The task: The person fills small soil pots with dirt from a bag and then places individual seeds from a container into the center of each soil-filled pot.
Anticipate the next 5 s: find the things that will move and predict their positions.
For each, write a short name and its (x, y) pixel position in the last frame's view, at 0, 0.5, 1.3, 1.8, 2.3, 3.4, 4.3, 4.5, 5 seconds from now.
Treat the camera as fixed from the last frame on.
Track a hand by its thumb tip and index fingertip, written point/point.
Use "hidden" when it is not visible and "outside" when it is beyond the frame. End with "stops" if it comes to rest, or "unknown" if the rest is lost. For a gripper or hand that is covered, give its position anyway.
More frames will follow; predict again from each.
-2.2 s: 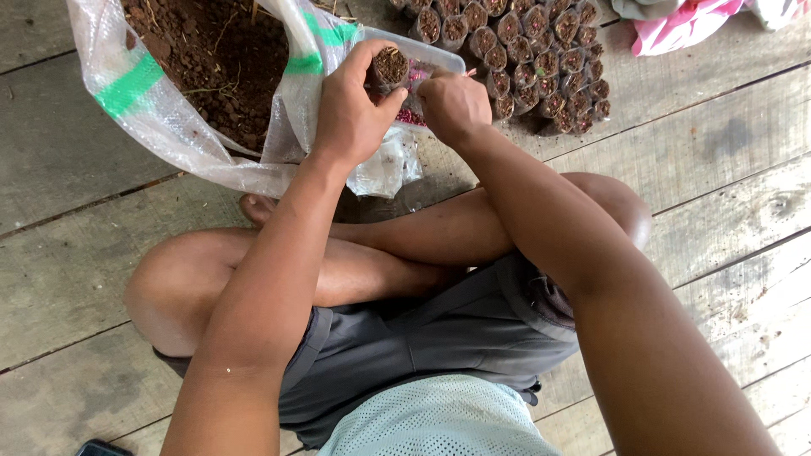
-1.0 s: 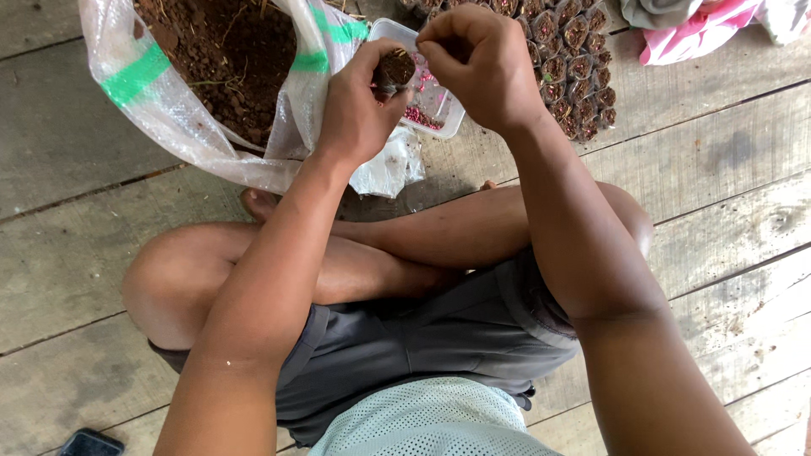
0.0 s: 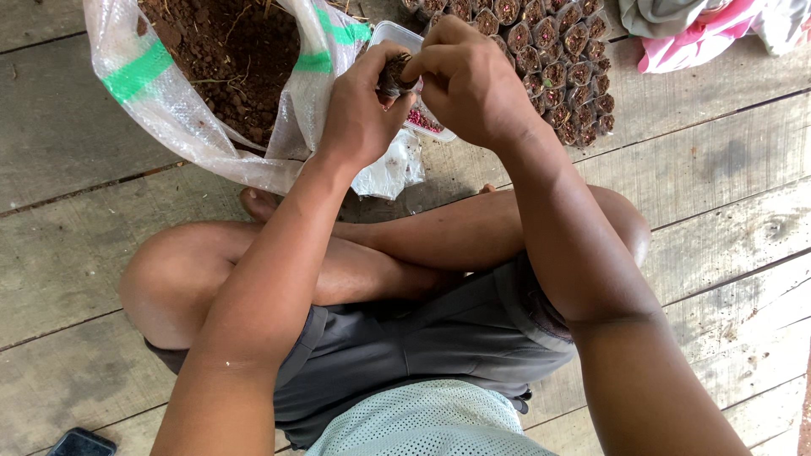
small soil-filled plastic pot: (397, 75) (398, 75) (397, 77) (396, 76) (394, 76) (415, 38) (410, 39) (413, 22) outside
left hand: (409, 93)/(414, 65) (409, 95)/(414, 63) (414, 93)/(413, 61) (413, 93)/(411, 60) (412, 90)/(413, 63) (421, 86)/(404, 26) (399, 77)/(401, 41) (401, 65)/(403, 24) outside
right hand: (429, 74)/(406, 75) (432, 68)/(409, 68) (432, 66)/(407, 57) (441, 63)/(410, 56) (434, 79)/(409, 74) (441, 49)/(434, 45) (437, 43)/(427, 44) (440, 32)/(430, 25) unknown

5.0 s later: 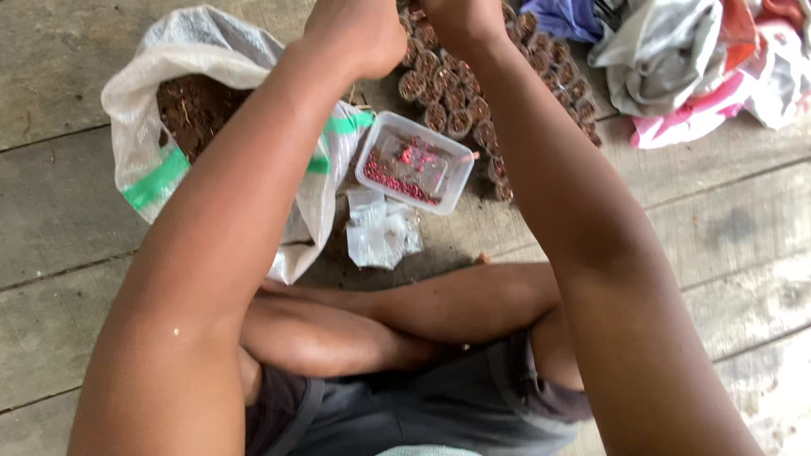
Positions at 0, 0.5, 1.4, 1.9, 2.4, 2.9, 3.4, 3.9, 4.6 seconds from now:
small soil-filled plastic pot: (394, 58) (380, 10) (386, 11) (381, 13) hidden hidden hidden hidden hidden
left hand: (387, 29)/(383, 27) (349, 43)/(369, 9) (363, 46)/(379, 8) (366, 32)/(378, 24) (392, 28)/(407, 20) (410, 98)/(416, 120) (380, 250)/(387, 255) (384, 267)/(378, 276) (402, 275)/(392, 244)

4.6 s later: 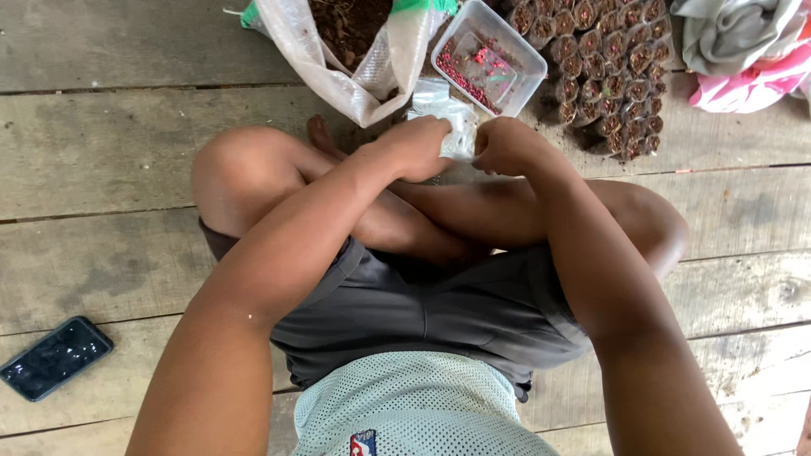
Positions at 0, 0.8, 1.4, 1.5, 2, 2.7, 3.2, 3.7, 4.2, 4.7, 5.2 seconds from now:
small clear plastic pot sleeve: (461, 147) (481, 66) (470, 72) (469, 67) (470, 53) (468, 59) (464, 61) (460, 59) (454, 47) (451, 41) (411, 10)
left hand: (452, 161)/(445, 136) (464, 81)/(462, 91) (463, 71)/(463, 63) (459, 62)/(456, 47) (456, 52)/(458, 56) (461, 51)/(456, 57) (453, 64)/(455, 61) (447, 58)/(460, 42) (427, 43)/(441, 19) (432, 12)/(445, 29) outside
right hand: (475, 160)/(480, 157) (515, 44)/(502, 50) (482, 58)/(492, 69) (480, 60)/(492, 64) (472, 77)/(495, 54) (477, 60)/(487, 62) (478, 73)/(482, 77) (463, 88)/(455, 66) (469, 86)/(471, 33) (457, 87)/(453, 54) (421, 38)/(409, 24)

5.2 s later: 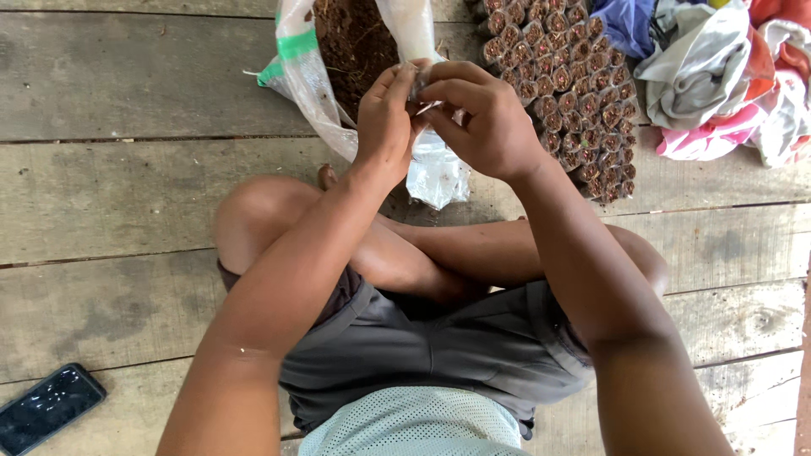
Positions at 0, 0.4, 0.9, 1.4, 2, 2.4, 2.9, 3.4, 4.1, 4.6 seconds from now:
small clear plastic pot sleeve: (419, 84) (369, 45) (335, 23) (337, 25) (343, 29) (353, 33) (358, 37) (361, 38) (360, 47) (358, 39)
left hand: (408, 66)/(427, 66) (344, 33)/(362, 27) (317, 16)/(330, 5) (320, 21)/(333, 11) (323, 26)/(341, 18) (329, 28)/(351, 21) (333, 27)/(348, 27) (334, 25)/(350, 28) (330, 26)/(357, 32) (318, 22)/(360, 41)
right hand: (430, 109)/(419, 97) (416, 22)/(401, 16) (403, 36)/(374, 11) (386, 59)/(370, 21) (380, 52)/(376, 44) (366, 7)/(375, 5) (374, 10)/(365, 13) (372, 16)/(359, 1) (368, 25)/(361, 31) outside

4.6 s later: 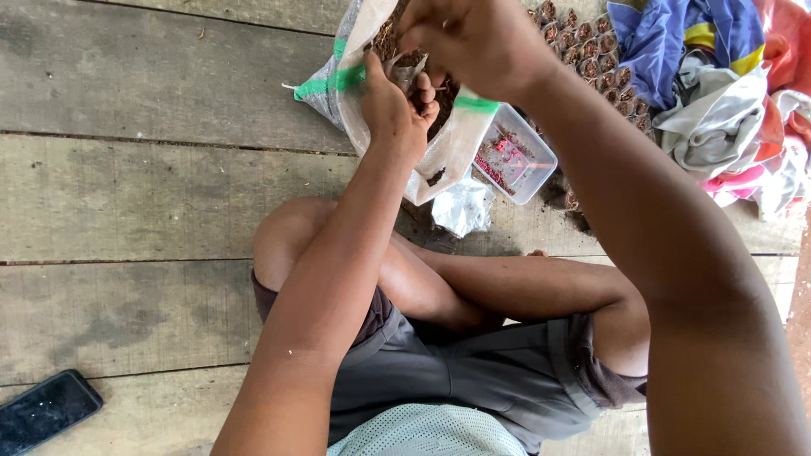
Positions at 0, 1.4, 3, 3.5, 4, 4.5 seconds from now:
small clear plastic pot sleeve: (407, 71) (388, 56) (405, 63) (409, 67) (410, 71) (396, 58)
left hand: (368, 49)/(409, 74) (354, 49)/(400, 55) (366, 51)/(419, 76) (369, 48)/(417, 65) (374, 45)/(413, 67) (364, 43)/(403, 65)
right hand: (414, 34)/(408, 39) (429, 102)/(437, 107) (423, 44)/(401, 34) (439, 50)/(398, 61) (433, 58)/(400, 64) (439, 10)/(451, 23)

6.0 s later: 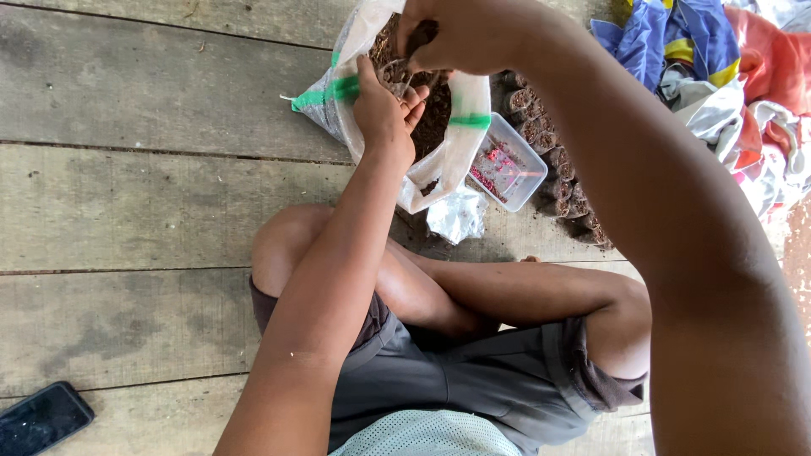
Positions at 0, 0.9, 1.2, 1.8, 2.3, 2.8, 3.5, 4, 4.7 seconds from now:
left hand: (358, 61)/(400, 73) (364, 61)/(405, 89) (363, 59)/(401, 88) (365, 61)/(405, 70) (369, 53)/(412, 69) (370, 53)/(414, 67) (367, 52)/(416, 71) (364, 59)/(412, 74) (361, 57)/(396, 91)
right hand: (417, 62)/(405, 58) (413, 56)/(395, 55) (437, 37)/(420, 50) (424, 117)/(392, 72) (437, 81)/(424, 75) (437, 80)/(413, 56) (446, 80)/(416, 65) (406, 107)/(387, 84) (411, 106)/(396, 82)

